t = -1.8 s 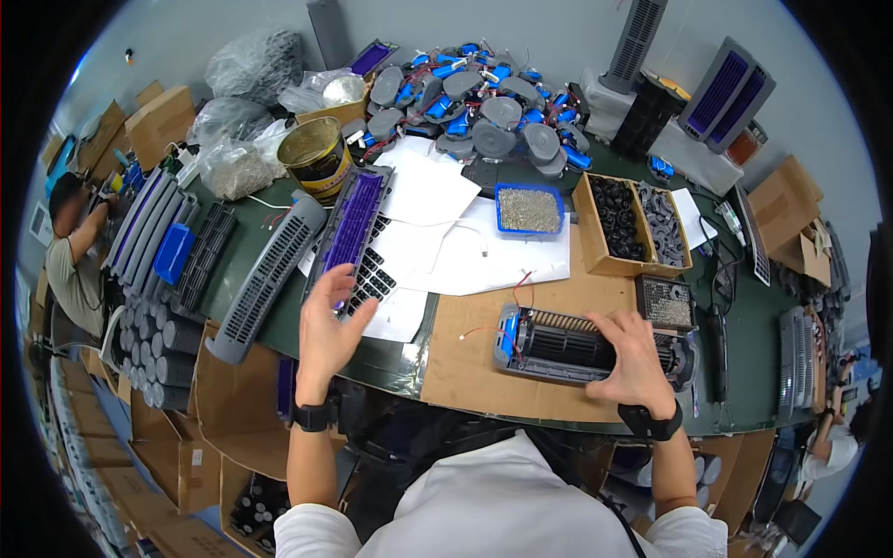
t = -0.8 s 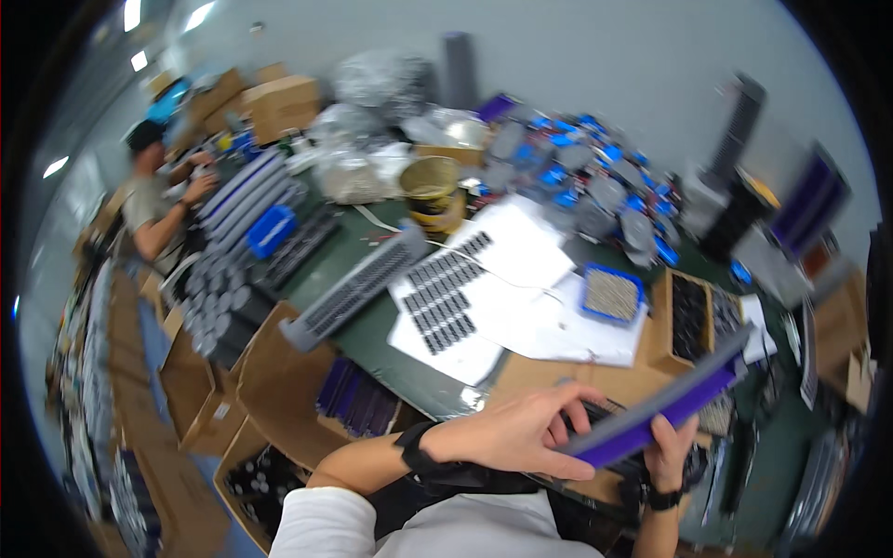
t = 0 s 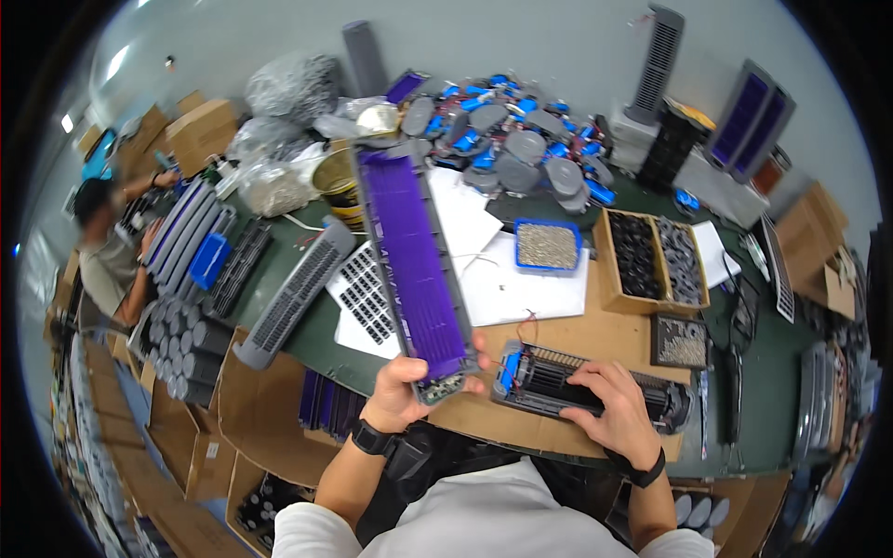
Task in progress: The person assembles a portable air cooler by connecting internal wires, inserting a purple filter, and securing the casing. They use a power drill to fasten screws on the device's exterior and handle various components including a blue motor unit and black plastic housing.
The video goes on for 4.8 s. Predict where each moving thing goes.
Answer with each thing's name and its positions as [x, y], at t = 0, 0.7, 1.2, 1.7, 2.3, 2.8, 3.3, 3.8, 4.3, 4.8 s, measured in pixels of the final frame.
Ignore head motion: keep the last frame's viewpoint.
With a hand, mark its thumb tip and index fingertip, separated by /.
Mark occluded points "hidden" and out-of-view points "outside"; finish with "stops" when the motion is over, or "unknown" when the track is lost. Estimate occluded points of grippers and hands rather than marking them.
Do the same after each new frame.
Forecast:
gray front cover with purple grille: [414, 265] [512, 234] [412, 250] [418, 236] [467, 231] [471, 231] [461, 223] [455, 221] [482, 236] [509, 229]
left hand: [416, 368]/[470, 323] [482, 330]/[535, 317] [401, 330]/[461, 294] [420, 352]/[468, 285] [498, 350]/[530, 283] [498, 350]/[533, 290] [507, 365]/[532, 299] [521, 384]/[543, 312] [497, 350]/[541, 294] [511, 360]/[523, 306]
right hand: [569, 413]/[578, 384] [560, 415]/[568, 397] [520, 397]/[525, 365] [496, 388]/[498, 379] [546, 372]/[542, 358] [534, 353]/[548, 344] [527, 354]/[555, 341] [525, 353]/[555, 340] [533, 360]/[539, 347] [531, 371]/[532, 350]

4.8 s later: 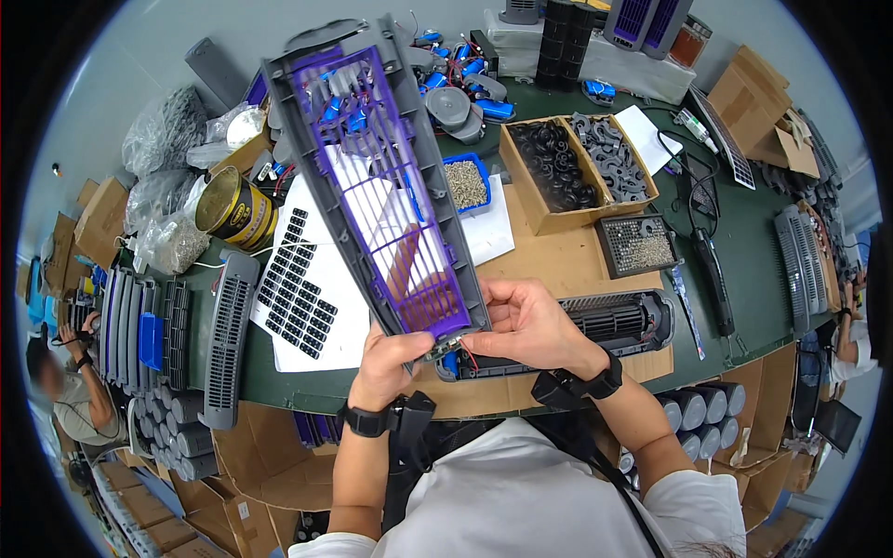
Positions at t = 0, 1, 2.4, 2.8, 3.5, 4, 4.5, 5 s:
gray front cover with purple grille: [381, 195] [308, 275] [315, 218] [303, 220] [301, 263] [298, 258] [299, 252] [292, 248]
left hand: [434, 342]/[433, 271] [407, 362]/[382, 319] [387, 349]/[440, 257] [395, 351]/[422, 257] [328, 345]/[369, 267] [330, 341]/[373, 261] [340, 337]/[386, 259] [356, 344]/[397, 259]
right hand: [465, 341]/[459, 317] [458, 315]/[445, 300] [452, 321]/[466, 288] [446, 318]/[468, 291] [450, 298]/[442, 285] [448, 337]/[438, 327] [433, 354]/[434, 337] [441, 348]/[446, 341]

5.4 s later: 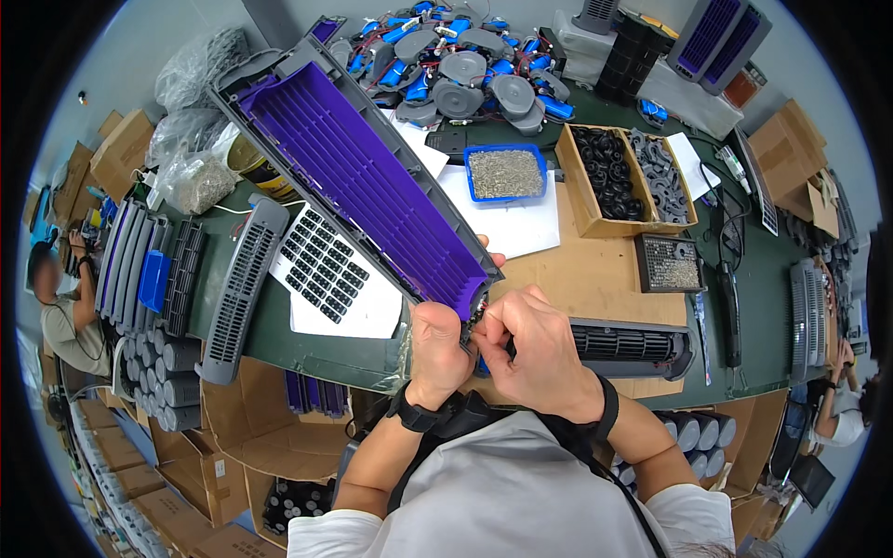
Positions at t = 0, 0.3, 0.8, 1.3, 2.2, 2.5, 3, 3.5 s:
gray front cover with purple grille: [366, 188] [368, 187] [449, 153] [610, 339] [600, 332] [602, 330] [600, 332] [491, 157]
left hand: [418, 315]/[463, 236] [414, 313]/[461, 234] [515, 317]/[443, 215] [532, 364]/[582, 291] [514, 364]/[436, 223] [517, 366]/[442, 224] [517, 367]/[482, 235] [495, 312]/[475, 241]
right hand: [488, 335]/[494, 333] [480, 333]/[498, 337] [604, 302]/[645, 251] [691, 362]/[717, 310] [682, 361]/[719, 310] [683, 358]/[720, 306] [686, 358]/[721, 307] [717, 311]/[737, 283]

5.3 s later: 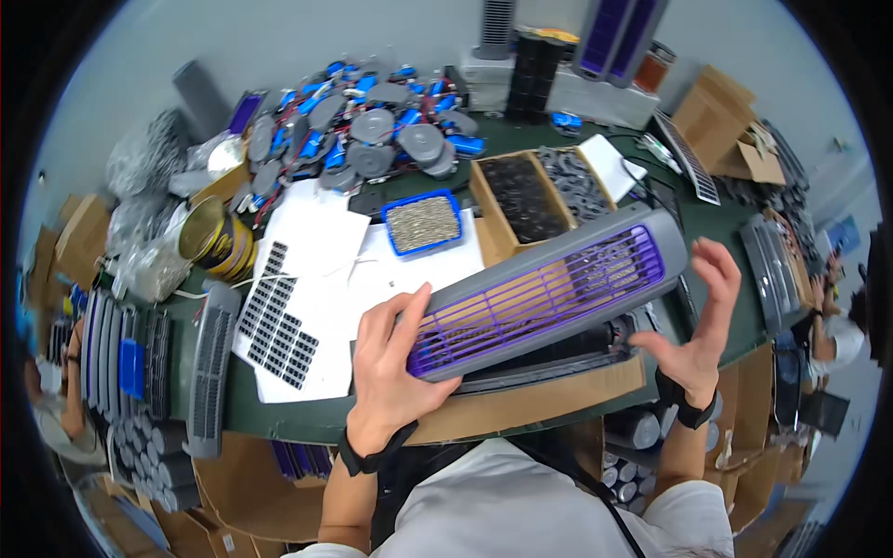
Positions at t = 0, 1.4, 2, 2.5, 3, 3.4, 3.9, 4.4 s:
gray front cover with purple grille: [533, 300] [573, 334] [560, 369] [543, 367] [514, 240] [347, 263] [375, 257] [374, 259]
left hand: [453, 358]/[426, 282] [463, 394]/[450, 315] [463, 395]/[441, 328] [472, 387]/[381, 322] [460, 386]/[414, 298] [375, 343]/[421, 304] [428, 378]/[402, 316] [424, 399]/[385, 324]
right hand: [636, 327]/[693, 258] [654, 343]/[723, 272] [657, 362]/[679, 312] [655, 354]/[669, 302] [641, 312]/[684, 270] [453, 368]/[454, 349] [451, 384]/[445, 342] [446, 393]/[450, 349]

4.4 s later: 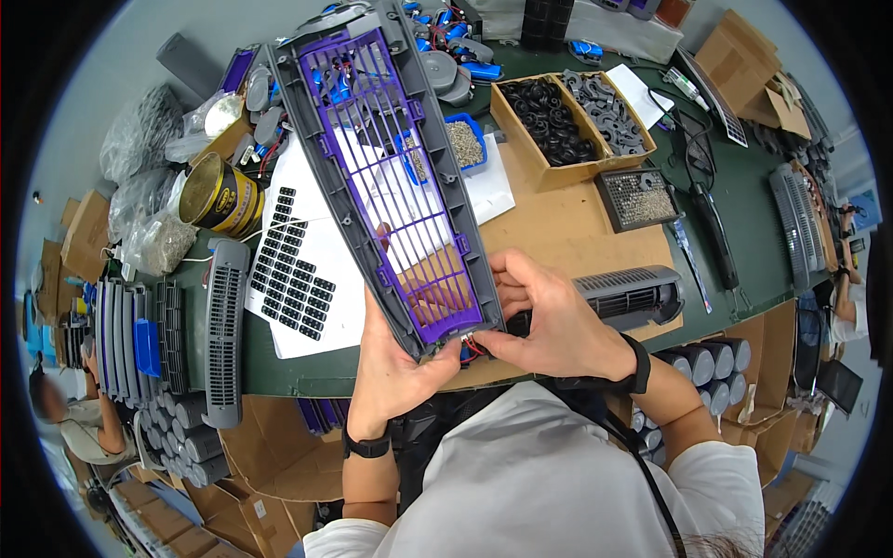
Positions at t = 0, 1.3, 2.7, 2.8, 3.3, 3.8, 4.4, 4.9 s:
gray front cover with purple grille: [389, 188] [394, 184] [464, 131] [489, 127] [804, 200] hidden hidden hidden
gray fan housing with black rotor and blue battery: [582, 307] [582, 307] [582, 307] [582, 307] [505, 327] [596, 209] [663, 322] [637, 322]
left hand: [453, 341]/[405, 259] [462, 346]/[416, 259] [506, 341]/[440, 252] [515, 368]/[424, 242] [523, 439]/[492, 301] [469, 362]/[437, 307] [386, 317]/[371, 305] [414, 310]/[401, 297]
right hand: [478, 332]/[480, 282] [480, 338]/[478, 271] [441, 280]/[491, 147] [461, 273]/[511, 142] unknown

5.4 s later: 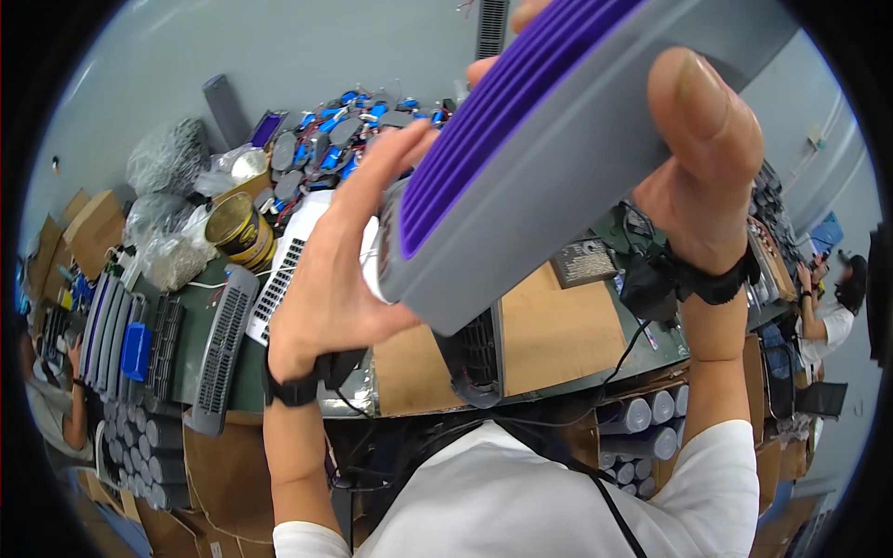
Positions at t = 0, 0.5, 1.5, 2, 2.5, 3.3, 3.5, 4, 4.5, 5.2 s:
gray front cover with purple grille: [544, 139] [439, 86] [409, 196] [470, 219] [508, 266] [482, 284] [475, 286] [463, 308] [457, 355] [262, 345]
gray fan housing with black rotor and blue battery: [465, 342] [396, 304] [487, 345] [494, 345] [508, 328] [476, 323] [456, 323] [455, 343] [452, 327] [255, 316]
left hand: [450, 296]/[424, 146] [336, 282]/[322, 209] [417, 306]/[401, 257] [421, 376]/[421, 300] [451, 343]/[432, 273] [451, 340]/[415, 259] [454, 341]/[412, 255] [425, 313]/[402, 265] [389, 360]/[365, 303] [253, 348]/[229, 319]
right hand: [618, 160]/outside [475, 38]/[467, 26] [419, 243]/[380, 238] [460, 252]/[415, 240] [525, 297]/[467, 257] [495, 333]/[456, 255] [489, 343]/[454, 256] [483, 365]/[449, 265] [536, 371]/[512, 316] [394, 271]/[394, 261]

